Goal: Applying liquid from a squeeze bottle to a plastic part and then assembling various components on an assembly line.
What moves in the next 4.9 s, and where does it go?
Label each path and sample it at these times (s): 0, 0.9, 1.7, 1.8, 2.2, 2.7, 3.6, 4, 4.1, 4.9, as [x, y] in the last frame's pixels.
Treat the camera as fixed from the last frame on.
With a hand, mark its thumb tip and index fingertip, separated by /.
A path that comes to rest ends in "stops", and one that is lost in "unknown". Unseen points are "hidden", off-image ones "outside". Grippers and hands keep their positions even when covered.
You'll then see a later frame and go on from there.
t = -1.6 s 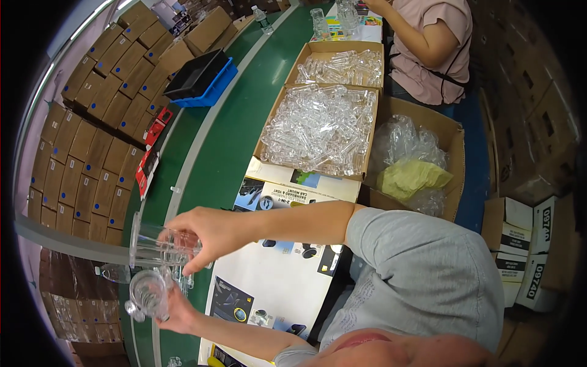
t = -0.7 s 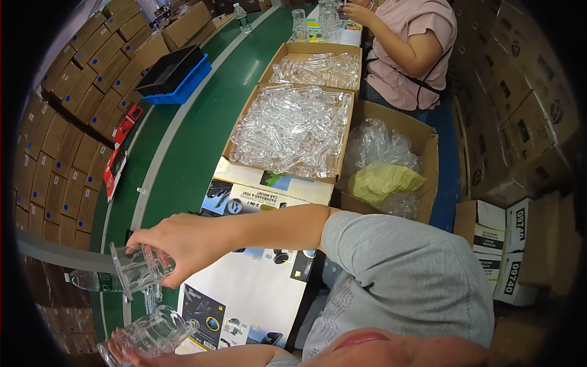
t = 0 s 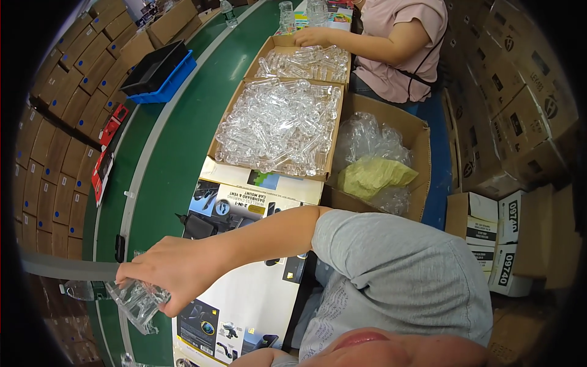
clear plastic figure torso with arms: hidden outside [160, 363] [161, 364] [161, 364] outside outside [152, 350] [143, 338] [146, 343]
clear plastic figure legs: [140, 301] [157, 319] [181, 311] [181, 313] [182, 315] [183, 321] [201, 343] [180, 304] [181, 306] [208, 327]
left hand: outside/[113, 363] outside outside outside stops
right hand: [171, 308]/[129, 284] [174, 310]/[147, 297] [190, 309]/[164, 301] [189, 310]/[163, 302] [190, 312]/[163, 305] [191, 316]/[165, 310] [194, 322]/[174, 324] [195, 313]/[171, 303] [194, 325]/[168, 313] [205, 347]/[194, 342]

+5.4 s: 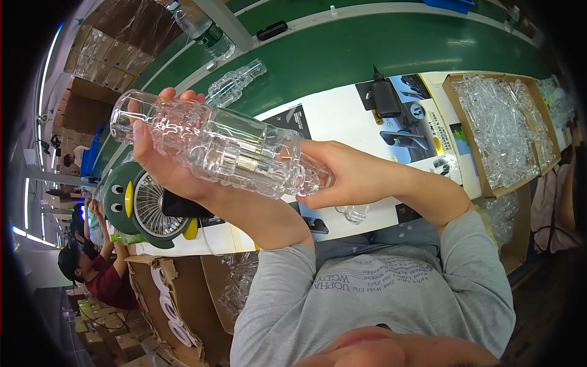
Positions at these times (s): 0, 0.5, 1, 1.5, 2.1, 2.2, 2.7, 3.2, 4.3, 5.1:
clear plastic figure torso with arms: [206, 142] [203, 144] [236, 259] [217, 214] [345, 36] [365, 35] [380, 37] [371, 40] stops
clear plastic figure legs: [321, 181] [316, 156] [314, 200] [322, 171] [386, 30] [404, 34] [420, 39] [414, 37] stops
black squeeze bottle: [384, 97] [384, 97] [384, 97] [384, 97] [384, 97] [384, 97] [384, 97] [384, 97] [384, 97] [391, 84]
left hand: [132, 130]/[139, 100] [127, 145]/[132, 97] [219, 359]/[138, 319] [160, 311]/[97, 215] [123, 226]/[113, 225] [123, 228]/[117, 228] [125, 239]/[120, 241] [125, 232]/[119, 231] [255, 305]/[233, 323] [291, 264]/[284, 247]
right hand: [310, 201]/[283, 168] [316, 184]/[291, 141] [320, 188]/[302, 169] [323, 177]/[308, 149] [399, 43]/[391, 26] [405, 48]/[395, 31] [416, 35]/[412, 26] [410, 23]/[400, 6] [394, 80]/[395, 66] [402, 75]/[405, 68]

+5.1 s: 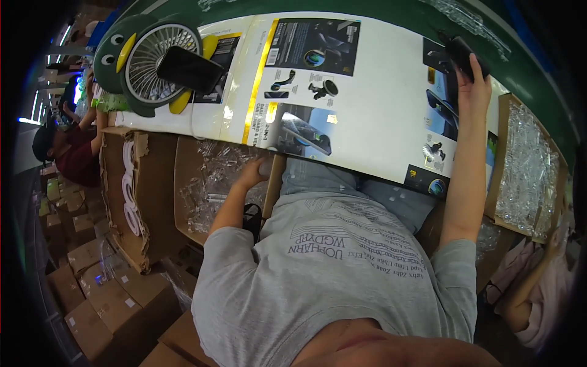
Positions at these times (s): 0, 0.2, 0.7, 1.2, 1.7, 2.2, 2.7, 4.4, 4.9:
clear plastic figure legs: [263, 166] [247, 169] [241, 172] [379, 36] [380, 64] [385, 63] [387, 64] [391, 80] [395, 76]
black squeeze bottle: [462, 55] [464, 55] [521, 68] hidden hidden hidden hidden hidden hidden
left hand: [264, 178]/[263, 158] [253, 179]/[247, 160] [230, 197]/[246, 163] [402, 66]/[390, 37] [403, 82]/[390, 44] [400, 82]/[391, 38] [400, 83]/[394, 40] [405, 101]/[402, 58] [403, 101]/[393, 52]
right hand: [470, 57]/[474, 55] [471, 57]/[474, 55] [503, 45]/[498, 35] unknown

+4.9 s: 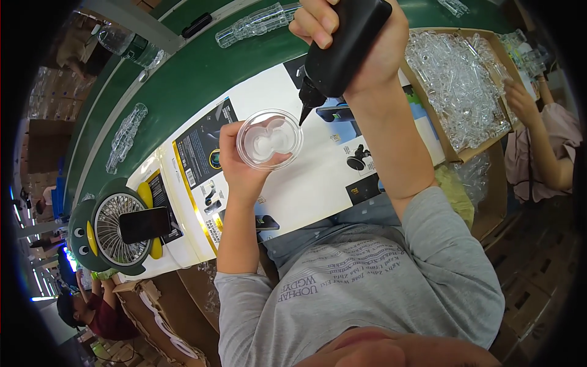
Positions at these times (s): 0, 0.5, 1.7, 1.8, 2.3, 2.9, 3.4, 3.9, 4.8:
clear plastic figure legs: [271, 140] [272, 136] [278, 148] [281, 153] [291, 166] [299, 181] [303, 190] [307, 194] [312, 187]
black squeeze bottle: [344, 48] [352, 46] [353, 52] [353, 52] [349, 55] [341, 66] [334, 74] [325, 81] [326, 70]
left hand: [292, 154]/[255, 121] [282, 153]/[249, 114] [262, 148]/[268, 122] [266, 151]/[274, 127] [278, 164]/[291, 138] [285, 177]/[304, 156] [291, 178]/[306, 168] [297, 181]/[306, 173] [298, 183]/[309, 159]

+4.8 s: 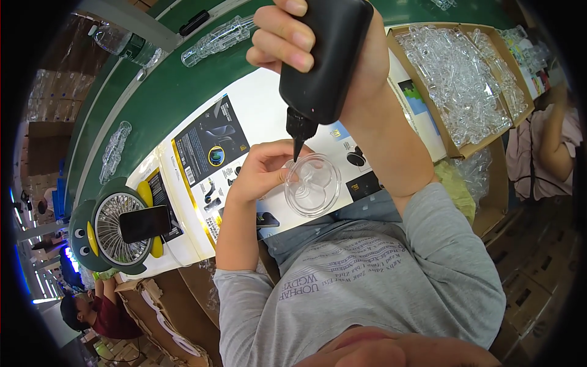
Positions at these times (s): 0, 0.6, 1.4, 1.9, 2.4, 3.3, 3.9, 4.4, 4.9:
clear plastic figure legs: [312, 184] [286, 155] [289, 151] [266, 124] [256, 104] [283, 62] [283, 60] [279, 60] [282, 56]
black squeeze bottle: [323, 64] [316, 7] [324, 58] [331, 66] stops
left hand: [297, 180]/[308, 156] [281, 149]/[284, 133] [278, 144]/[289, 129] [244, 117]/[252, 98] [231, 117]/[230, 96] [227, 115]/[228, 108] stops
right hand: outside/[312, 2] outside [324, 67]/[327, 52] [295, 92]/[298, 79] [274, 131]/[272, 106] [287, 95]/[290, 74] [286, 93]/[292, 75] [285, 92]/[288, 73] [285, 91]/[289, 71]

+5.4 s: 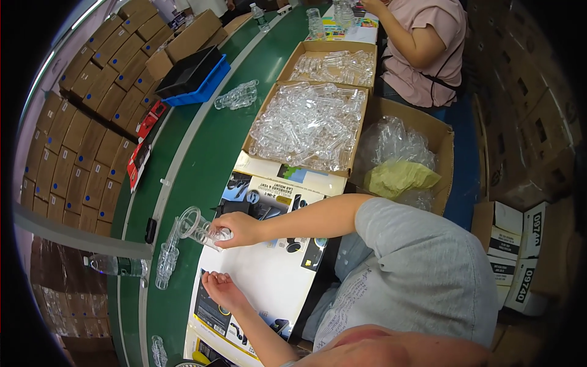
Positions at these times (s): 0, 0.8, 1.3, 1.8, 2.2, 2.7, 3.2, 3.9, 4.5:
clear plastic figure legs: [203, 230] [195, 232] [191, 240] [197, 230] [204, 219] [214, 207] [218, 212] [214, 219] hidden
right hand: [219, 245]/[214, 233] [212, 247]/[211, 236] [212, 254]/[209, 243] [213, 245]/[209, 231] [218, 233]/[214, 221] [224, 218]/[219, 221] [229, 233]/[217, 223] [222, 241]/[212, 232] unknown

